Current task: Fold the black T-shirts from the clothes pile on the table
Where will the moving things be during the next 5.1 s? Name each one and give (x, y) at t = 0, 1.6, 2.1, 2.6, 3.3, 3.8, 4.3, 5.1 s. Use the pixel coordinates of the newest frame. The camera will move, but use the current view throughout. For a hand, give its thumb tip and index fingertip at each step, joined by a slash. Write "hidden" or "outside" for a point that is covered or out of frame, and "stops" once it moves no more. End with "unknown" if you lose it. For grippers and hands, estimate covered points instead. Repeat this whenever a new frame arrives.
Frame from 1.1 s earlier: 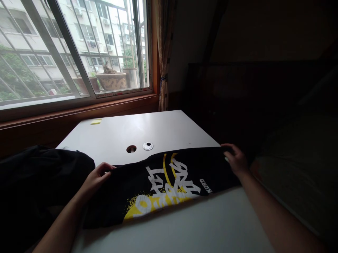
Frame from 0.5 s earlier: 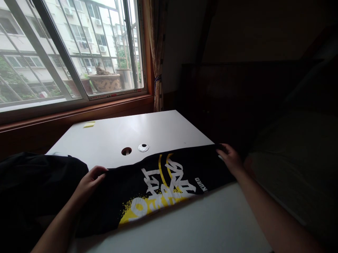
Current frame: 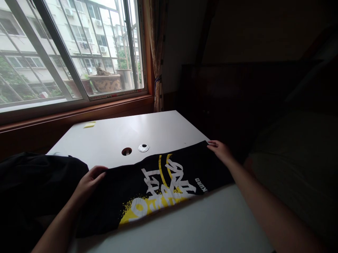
black T-shirt with yellow and white print: (158, 185) (165, 188) (168, 198) (159, 184) stops
right hand: (207, 145)/(207, 142) (294, 164)/(289, 160) (258, 151)/(261, 145) (212, 146)/(212, 144) (211, 147)/(212, 141) (165, 172)/(163, 159) (211, 156)/(210, 149) (240, 181)/(229, 174)

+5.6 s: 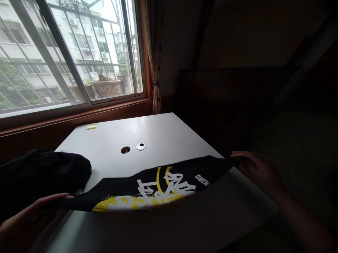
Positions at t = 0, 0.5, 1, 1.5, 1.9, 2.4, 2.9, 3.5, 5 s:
black T-shirt with yellow and white print: (154, 190) (153, 184) (152, 182) stops
right hand: (239, 162)/(231, 158) (209, 145)/(209, 140) (206, 178)/(201, 171) (213, 192)/(207, 181) (223, 189)/(217, 185) (230, 184)/(223, 179) (230, 186)/(224, 182) (236, 191)/(229, 186) (146, 209)/(146, 211)

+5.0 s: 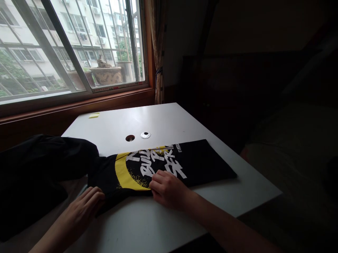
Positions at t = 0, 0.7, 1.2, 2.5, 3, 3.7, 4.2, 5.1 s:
black T-shirt with yellow and white print: (157, 167) (158, 169) (161, 173) stops
left hand: (104, 201)/(105, 203) (104, 205)/(106, 210) (112, 211)/(111, 215) (118, 177)/(112, 164) (138, 173)/(134, 160) (119, 173)/(114, 162) (150, 203)/(159, 184) (155, 215)/(165, 191)
right hand: (154, 190)/(154, 191) (156, 196)/(153, 195) (165, 199)/(164, 200) (197, 147)/(197, 139) (198, 147)/(198, 139) (204, 145)/(203, 140) (209, 145)/(208, 141) (208, 145)/(213, 146)

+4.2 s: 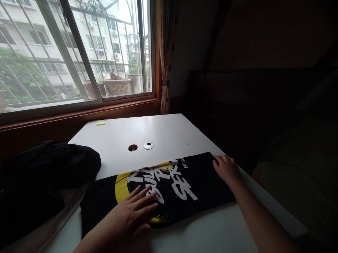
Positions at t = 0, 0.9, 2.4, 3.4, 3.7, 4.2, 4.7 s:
black T-shirt with yellow and white print: (162, 191) (162, 191) (162, 191) (162, 191) (163, 192) (163, 181) (165, 172)
left hand: (147, 225)/(159, 203) (151, 241)/(164, 212) (133, 191)/(134, 175) (134, 207)/(141, 187) (136, 226)/(153, 204) (124, 198)/(140, 190) (126, 193)/(130, 180)
right hand: (215, 161)/(214, 157) (214, 161)/(219, 163) (185, 167)/(182, 155) (209, 156)/(207, 150) (210, 157)/(208, 151) (214, 155)/(214, 151) (196, 160)/(191, 154)

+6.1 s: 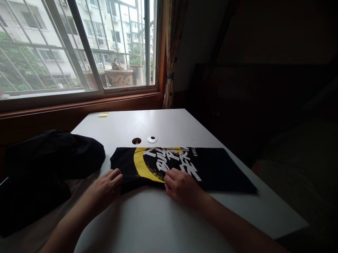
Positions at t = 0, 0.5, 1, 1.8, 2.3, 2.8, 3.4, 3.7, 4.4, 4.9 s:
left hand: (119, 186)/(122, 187) (125, 193)/(124, 194) (119, 193)/(117, 192) (128, 185)/(128, 189) (128, 188)/(131, 186) (131, 187)/(134, 188) (126, 188)/(128, 191) (126, 186)/(127, 190) (125, 196)/(126, 198) (139, 194)/(145, 179)
right hand: (168, 184)/(167, 185) (166, 188)/(166, 189) (168, 187)/(167, 188) (167, 186)/(167, 188) (167, 187)/(168, 188) (167, 186)/(168, 188) (168, 186)/(168, 188) (169, 185)/(169, 186) (168, 189)/(168, 191) (167, 196)/(167, 193)

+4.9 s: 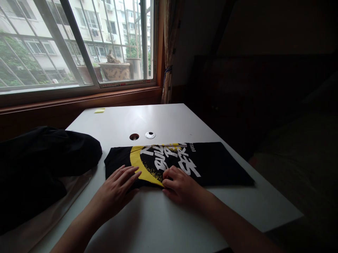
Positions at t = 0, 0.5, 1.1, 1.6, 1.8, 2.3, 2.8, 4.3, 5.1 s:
left hand: (137, 190)/(142, 175) (141, 200)/(149, 181) (139, 191)/(142, 188) (129, 176)/(128, 161) (129, 176)/(127, 161) (128, 176)/(127, 162) (129, 174)/(128, 163) (134, 170)/(134, 156) (124, 171)/(126, 158)
right hand: (165, 191)/(165, 188) (162, 195)/(153, 178) (164, 189)/(156, 182) (163, 170)/(161, 156) (176, 156)/(176, 146) (198, 149)/(197, 141) (190, 159)/(184, 150) (210, 147)/(210, 142) (224, 156)/(227, 159)

